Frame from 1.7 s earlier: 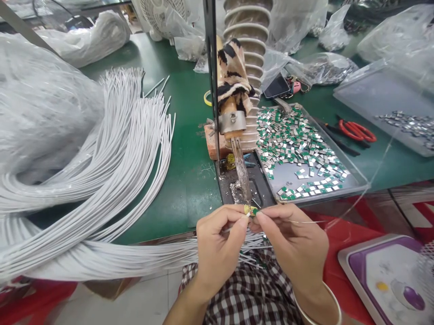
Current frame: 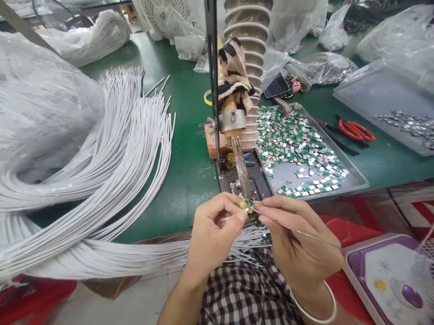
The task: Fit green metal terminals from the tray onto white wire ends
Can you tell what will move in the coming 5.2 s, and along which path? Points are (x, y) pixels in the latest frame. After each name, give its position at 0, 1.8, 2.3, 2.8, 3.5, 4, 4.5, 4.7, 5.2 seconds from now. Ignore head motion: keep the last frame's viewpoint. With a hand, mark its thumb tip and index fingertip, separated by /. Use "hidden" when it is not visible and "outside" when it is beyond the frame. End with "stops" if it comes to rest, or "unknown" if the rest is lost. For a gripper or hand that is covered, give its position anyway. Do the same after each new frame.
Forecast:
thin silver solder wire: (304, 234) (302, 237) (375, 213) (346, 230) (321, 243) (318, 219) (337, 211) (345, 207) (307, 221)
green metal terminal: hidden hidden hidden hidden hidden hidden hidden (267, 206) (256, 212)
single white wire: hidden hidden hidden hidden (261, 243) (259, 239) (253, 228) (251, 217) (249, 216)
left hand: (242, 212)/(244, 225) (245, 213)/(245, 228) (235, 223)/(242, 221) (236, 216)/(240, 215) (254, 242)/(260, 251) (249, 237)/(252, 244) (246, 229)/(254, 237) (245, 219)/(254, 230) (244, 219)/(253, 231)
right hand: (265, 215)/(260, 211) (264, 218)/(261, 212) (342, 219)/(321, 221) (308, 221)/(295, 220) (265, 240)/(263, 243) (278, 220)/(275, 234) (299, 168)/(296, 176) (277, 199)/(268, 201) (262, 212)/(256, 213)

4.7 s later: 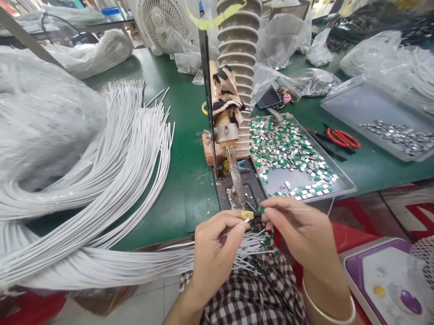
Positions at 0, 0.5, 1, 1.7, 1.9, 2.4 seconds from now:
thin silver solder wire: (330, 209) (297, 223) (299, 231) (295, 227) (297, 218) (290, 217)
green metal terminal: (260, 210) (250, 217) (248, 212) (246, 212) (250, 215) (251, 216)
single white wire: (246, 221) (244, 220) (240, 216) (239, 216) (242, 216) (246, 222)
right hand: (269, 203)/(261, 205) (256, 216)/(250, 217) (259, 220)/(251, 218) (257, 220)/(250, 218) (264, 214)/(255, 217) (257, 214)/(251, 226)

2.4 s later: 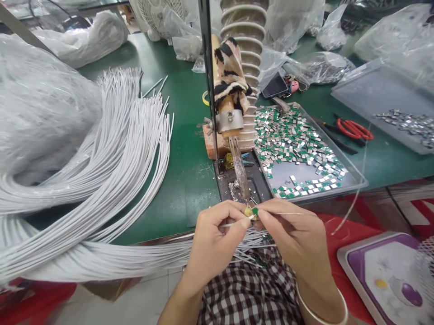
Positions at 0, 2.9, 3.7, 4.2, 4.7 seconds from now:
thin silver solder wire: (298, 214) (331, 268) (308, 248) (303, 224) (293, 213)
small bunch of white wires: (162, 160) (210, 298) (232, 250) (224, 240) (224, 239)
left hand: (245, 218)/(248, 232) outside (250, 247)/(253, 265) (244, 236)/(249, 248) (249, 236)/(250, 244)
right hand: (261, 210)/(255, 222) (280, 274)/(268, 281) (258, 248)/(251, 253) (258, 232)/(250, 238) (259, 230)/(263, 249)

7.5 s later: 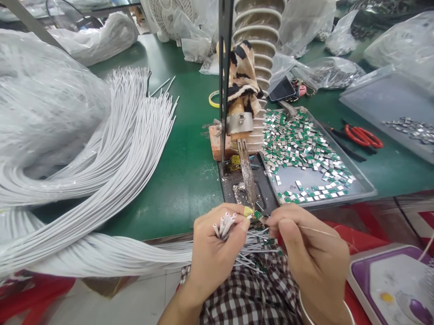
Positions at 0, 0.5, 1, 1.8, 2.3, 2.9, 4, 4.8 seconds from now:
thin silver solder wire: (319, 232) (309, 232) (317, 246) (320, 249) (317, 254) (312, 246) (314, 226) (312, 230)
small bunch of white wires: (224, 225) (223, 216) (221, 212) (248, 246) (238, 243) (237, 242) (226, 226) (226, 226)
left hand: (244, 220)/(251, 231) (244, 218)/(245, 231) (245, 218)/(243, 230) (255, 242)/(262, 262) (261, 246)/(253, 257) (259, 243)/(258, 250) (246, 219)/(254, 230) (249, 219)/(256, 232)
right hand: (274, 219)/(267, 227) (271, 217)/(263, 213) (269, 222)/(263, 220) (265, 241)/(265, 241) (264, 243)/(262, 248) (268, 242)/(260, 254) (260, 219)/(262, 216) (264, 218)/(258, 213)

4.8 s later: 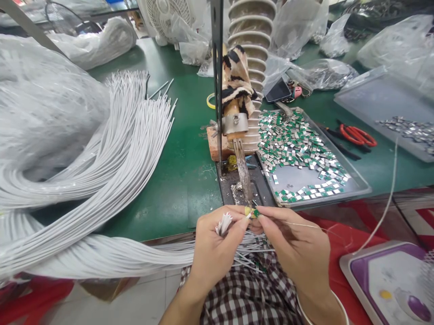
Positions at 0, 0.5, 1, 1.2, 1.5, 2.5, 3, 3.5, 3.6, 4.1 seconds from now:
thin silver solder wire: (307, 226) (311, 238) (316, 238) (308, 222) (305, 226) (310, 234) (311, 241) (309, 234) (306, 237) (306, 259)
green metal terminal: (256, 213) (255, 209) (254, 213) (259, 215) (254, 213) (247, 209) (253, 210) (252, 217) (258, 219) hidden
small bunch of white wires: (224, 224) (220, 223) (217, 228) (228, 231) (225, 222) (214, 222) (218, 220) (218, 224) (226, 229) (237, 251)
left hand: (246, 217)/(253, 229) (241, 214)/(250, 227) (239, 217)/(248, 229) (247, 223)/(254, 232) (245, 220)/(252, 234) (240, 218)/(245, 231) (237, 210)/(243, 228) (237, 212)/(244, 232) (241, 219)/(250, 234) (253, 249)/(251, 262)
right hand: (260, 216)/(255, 210) (269, 219)/(263, 215) (272, 224)/(264, 222) (265, 214)/(260, 222) (266, 215)/(253, 217) (267, 219)/(268, 217) (263, 219)/(265, 215) (269, 219)/(262, 210) (266, 223)/(263, 215) (252, 243)/(248, 245)

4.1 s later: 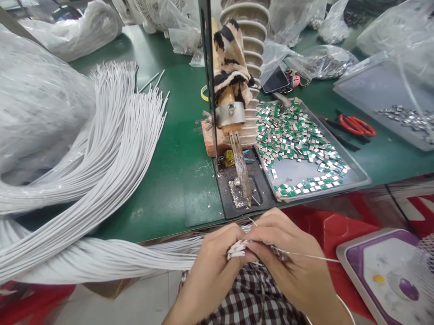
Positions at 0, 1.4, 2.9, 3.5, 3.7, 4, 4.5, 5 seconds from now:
thin silver solder wire: (309, 256) (305, 209) (313, 220) (310, 233) (326, 229) (312, 228) (309, 239) (310, 226)
small bunch of white wires: (237, 249) (220, 220) (216, 222) (216, 224) (218, 223) (227, 220) (215, 217) (221, 226)
left hand: (254, 247)/(252, 259) (242, 212)/(250, 223) (240, 213)/(249, 225) (240, 214)/(250, 227) (241, 214)/(249, 226) (245, 215)/(253, 229) (240, 211)/(248, 224) (245, 218)/(252, 232)
right hand: (252, 241)/(248, 243) (257, 208)/(255, 206) (265, 212)/(273, 212) (255, 219)/(265, 219) (278, 216)/(269, 220) (264, 211)/(255, 212) (263, 213)/(258, 209) (268, 212)/(260, 203)

